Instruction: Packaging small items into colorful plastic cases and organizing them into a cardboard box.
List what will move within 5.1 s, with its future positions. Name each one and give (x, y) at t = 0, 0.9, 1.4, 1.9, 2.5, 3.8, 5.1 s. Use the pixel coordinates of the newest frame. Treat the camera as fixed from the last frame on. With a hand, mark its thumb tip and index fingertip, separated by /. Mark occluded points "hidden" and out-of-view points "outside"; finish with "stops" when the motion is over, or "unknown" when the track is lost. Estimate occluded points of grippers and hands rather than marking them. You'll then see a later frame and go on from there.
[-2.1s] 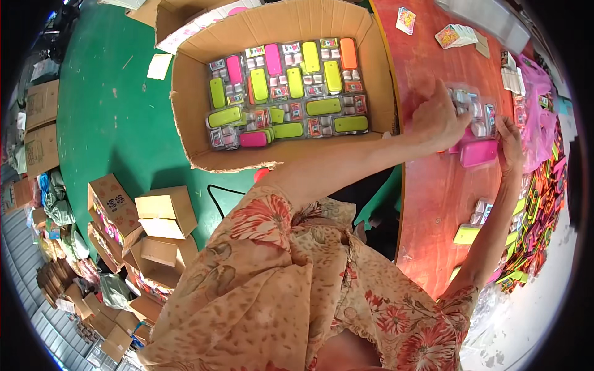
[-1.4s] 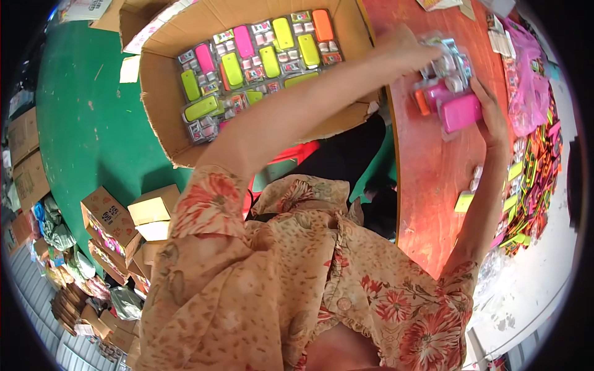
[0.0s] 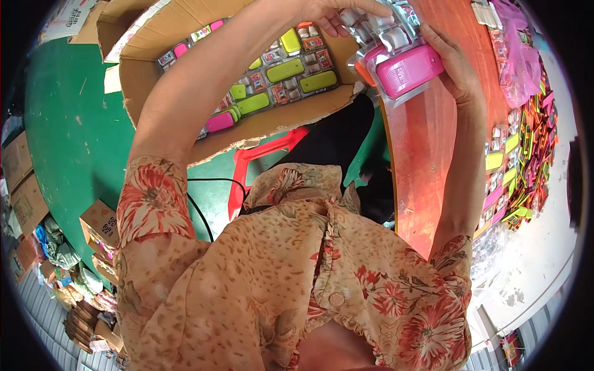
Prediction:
stack of blister packs with pink case on top: (395, 54) (409, 65) (403, 65) (399, 70) (316, 60) (282, 74) (286, 78)
left hand: (397, 12)/(374, 20) (386, 32)/(381, 61) (414, 47)/(382, 46) (405, 70)/(394, 68) (296, 56)/(303, 48) (275, 81)/(277, 79) (260, 68)/(251, 74)
right hand: (428, 27)/(413, 25) (439, 61)/(444, 40) (428, 45)/(425, 19) (414, 47)/(404, 9) (305, 30)/outside (397, 146)/(398, 113) (476, 187)/(483, 185)

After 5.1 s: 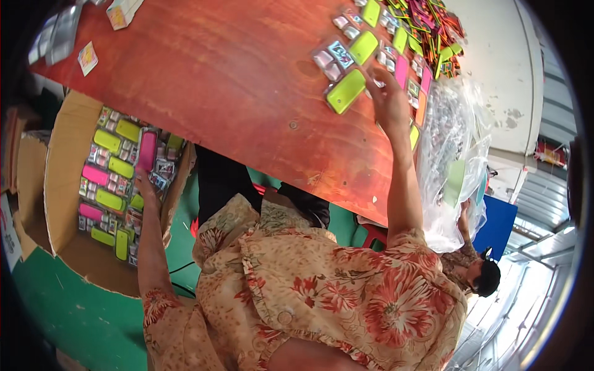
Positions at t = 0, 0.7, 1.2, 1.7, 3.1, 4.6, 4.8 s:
stack of blister packs with lime cases: (340, 79) (339, 68) (364, 26) (347, 36) (343, 54) (138, 195) (140, 197)
left hand: (140, 169)/(141, 175) (131, 185)/(138, 181) (143, 213)/(132, 204) (155, 212)/(143, 207) (157, 212)/(145, 209) (158, 223)/(144, 215) (157, 225)/(144, 215)
right hand: (369, 85)/(377, 75) (356, 52)/(352, 51) (386, 22)/(387, 30) (376, 27)/(373, 31) (377, 43)/(371, 32) (153, 177)/(148, 164) (156, 178)/(150, 167)

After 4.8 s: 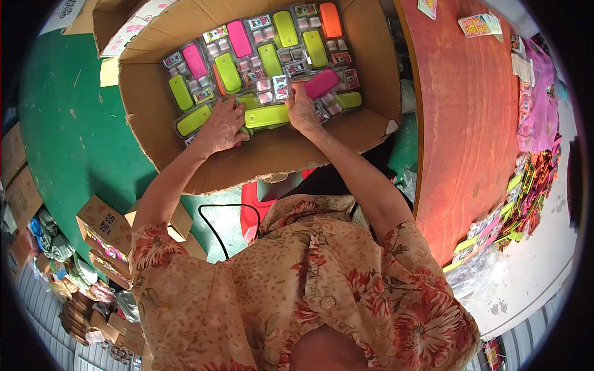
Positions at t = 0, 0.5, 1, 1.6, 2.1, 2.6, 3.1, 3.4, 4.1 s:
stack of blister packs with lime cases: (269, 104) (269, 106) (269, 109) (270, 107) (271, 109) (273, 112) (274, 113) (274, 112) (277, 122)
left hand: (248, 135)/(244, 114) (251, 140)/(244, 120) (250, 140)/(242, 122) (252, 138)/(247, 109) (252, 140)/(244, 114) (245, 137)/(249, 113) (256, 140)/(246, 120) (250, 139)/(246, 130) (310, 87)/(312, 72)
right hand: (288, 101)/(293, 87) (290, 107)/(296, 93) (292, 113)/(297, 88) (292, 114)/(294, 94) (293, 118)/(292, 94) (294, 118)/(289, 98) (295, 118)/(289, 100) (293, 119)/(288, 103) (286, 121)/(284, 112)

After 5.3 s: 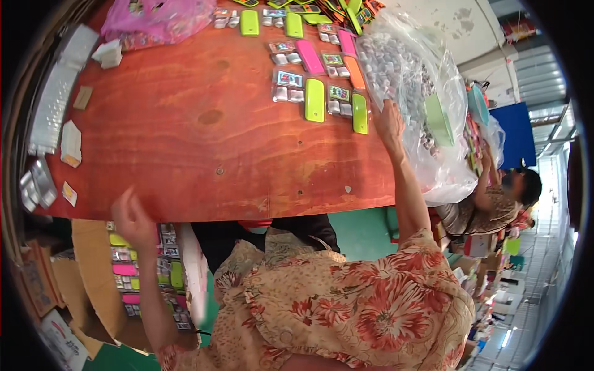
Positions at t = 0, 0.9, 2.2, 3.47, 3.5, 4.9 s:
pair of blister packs with lime cases: (303, 96) (304, 101) (137, 261) (154, 223) (154, 222) (170, 214)
left hand: (133, 198)/(131, 189) (280, 82)/(257, 89) (123, 264)/(122, 254) (140, 218)/(138, 214) (141, 217)/(139, 212) (166, 209)/(156, 205)
right hand: (376, 105)/(386, 102) (332, 98)/(328, 106) (161, 257)/(160, 248) (191, 248)/(183, 237) (192, 248)/(183, 237) (190, 231)/(177, 223)

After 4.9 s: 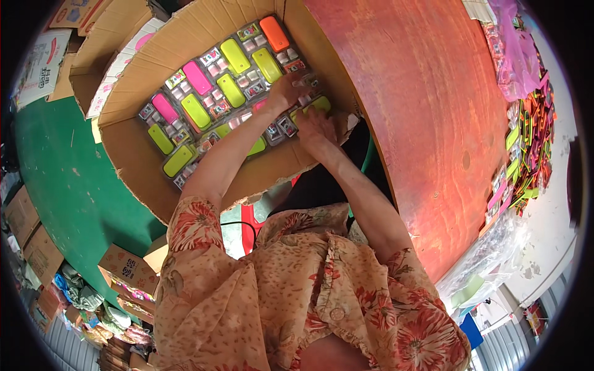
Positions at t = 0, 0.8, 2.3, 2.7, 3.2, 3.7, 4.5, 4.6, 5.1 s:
stack of blister packs with pink case on top: (277, 124) (279, 112) (275, 114) stops
blister pack with pink case: (497, 186) (497, 186) (497, 186) (497, 186) (497, 186) (497, 186) (485, 172) (481, 173) (472, 171)
blister pack with orange case: (490, 218) (490, 218) (490, 218) (490, 218) (490, 218) (490, 218) (475, 202) (475, 204) (482, 185)
left hand: (310, 93)/(302, 76) (288, 101)/(281, 86) (268, 114)/(268, 99) (270, 114)/(267, 98) (274, 105)/(271, 86) (304, 57)/(305, 38) (474, 176)/(486, 166) (470, 174)/(482, 164) (492, 149)/(480, 122)
right hand: (304, 134)/(302, 114) (305, 122)/(298, 101) (299, 110)/(297, 95) (303, 113)/(303, 97) (301, 109)/(300, 101) (412, 196)/(416, 181) (479, 206)/(477, 206) (479, 207)/(476, 209) (484, 192)/(481, 190)

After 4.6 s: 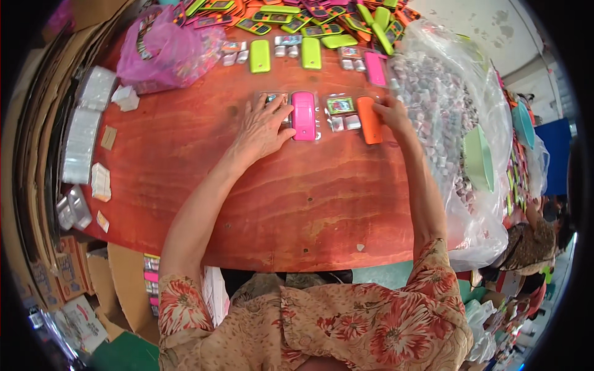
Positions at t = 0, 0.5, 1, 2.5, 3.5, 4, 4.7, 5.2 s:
blister pack with pink case: (294, 115) (281, 133) (276, 149) (261, 134) hidden hidden hidden hidden
blister pack with orange case: (357, 118) (301, 123) (269, 130) (250, 112) (115, 303) (141, 247) hidden hidden
blister pack with lime case: (249, 55) (249, 55) (249, 55) (286, 131) hidden hidden hidden hidden
left hand: (293, 132)/(290, 107) (263, 99)/(243, 102) (264, 121)/(246, 111) (235, 110)/(227, 115) (132, 284)/(135, 272) (149, 244)/(149, 241) (160, 232)/(164, 225) (147, 254)/(151, 256)
right hand: (374, 106)/(378, 110) (331, 109)/(331, 110) (301, 105)/(302, 107) (286, 97)/(281, 95) (142, 264)/(135, 239) (209, 272)/(198, 261) (264, 164)/(256, 155) (337, 57)/(353, 51)

